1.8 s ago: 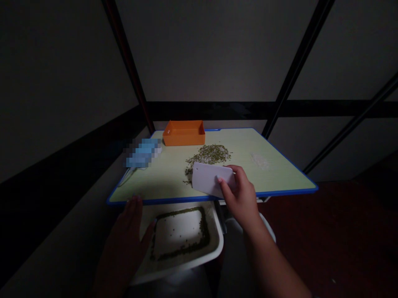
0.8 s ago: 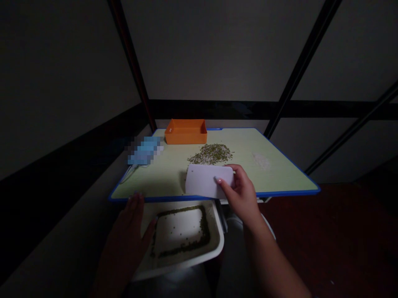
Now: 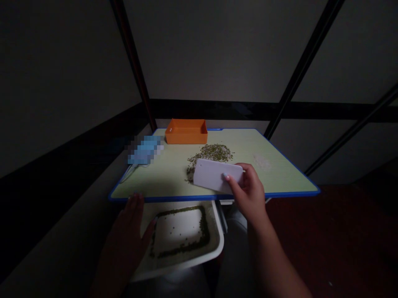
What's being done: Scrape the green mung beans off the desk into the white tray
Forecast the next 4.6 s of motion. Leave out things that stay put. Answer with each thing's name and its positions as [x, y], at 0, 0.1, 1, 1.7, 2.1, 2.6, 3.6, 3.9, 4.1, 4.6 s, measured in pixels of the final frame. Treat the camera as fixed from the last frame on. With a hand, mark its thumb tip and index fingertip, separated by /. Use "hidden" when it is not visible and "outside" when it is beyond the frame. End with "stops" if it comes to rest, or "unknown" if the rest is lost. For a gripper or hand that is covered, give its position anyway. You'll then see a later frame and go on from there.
white plastic scraper: [217, 176] [224, 174] [186, 202] [194, 200] [198, 194] [191, 193] [225, 176] stops
right hand: [227, 177]/[231, 172] [232, 177]/[237, 176] [190, 221]/[179, 209] [201, 219]/[190, 207] [205, 213]/[193, 198] [193, 208]/[186, 196] [232, 187]/[230, 174] [237, 176]/[237, 170] [232, 175]/[232, 169] [234, 175]/[233, 172]

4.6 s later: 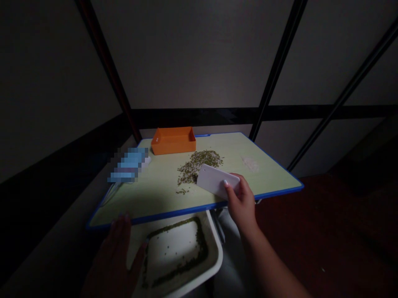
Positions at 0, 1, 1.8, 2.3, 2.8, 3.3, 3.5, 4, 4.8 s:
white plastic scraper: [218, 181] [210, 180] [208, 187] [212, 191] [209, 192] [210, 193] [208, 193] [206, 198] [173, 231]
right hand: [226, 182]/[226, 178] [219, 181]/[219, 180] [217, 187]/[216, 186] [222, 191]/[221, 191] [218, 193]/[218, 192] [219, 192]/[219, 192] [218, 193]/[217, 193] [216, 197]/[216, 199] [185, 254]/[174, 248]

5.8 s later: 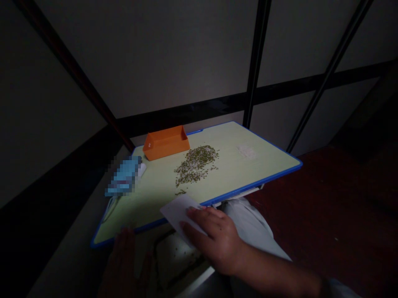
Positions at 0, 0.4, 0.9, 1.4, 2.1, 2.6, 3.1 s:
white plastic scraper: [185, 217] [188, 212] [182, 214] [245, 163] [211, 188] [205, 203] [203, 204]
right hand: [191, 233]/[183, 227] [196, 229]/[186, 222] [183, 238]/[178, 217] [251, 176]/[260, 157] [205, 215]/[219, 177] [195, 252]/[205, 201] [189, 251]/[199, 207]

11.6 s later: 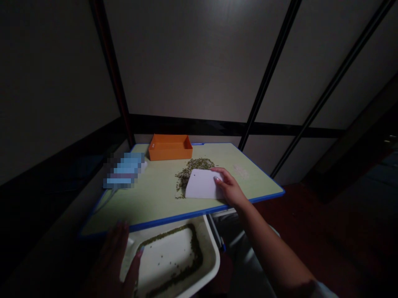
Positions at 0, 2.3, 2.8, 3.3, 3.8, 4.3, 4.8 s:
white plastic scraper: [205, 184] [203, 186] [203, 185] [203, 187] [201, 188] [198, 195] [199, 194]
right hand: [215, 179]/[212, 172] [214, 181]/[210, 173] [213, 180]/[210, 173] [212, 182]/[209, 173] [211, 183]/[208, 175] [207, 189]/[203, 180] [209, 189]/[206, 178]

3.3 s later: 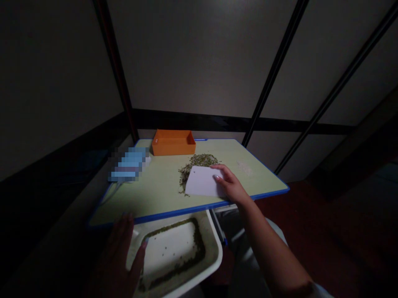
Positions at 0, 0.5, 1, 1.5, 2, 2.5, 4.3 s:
white plastic scraper: [205, 181] [204, 183] [201, 190] [202, 189] [210, 180] [208, 180] [204, 183]
right hand: [214, 177]/[212, 168] [213, 178]/[211, 170] [209, 183]/[206, 175] [212, 183]/[209, 173] [220, 175]/[219, 167] [217, 176]/[216, 167] [214, 178]/[212, 170]

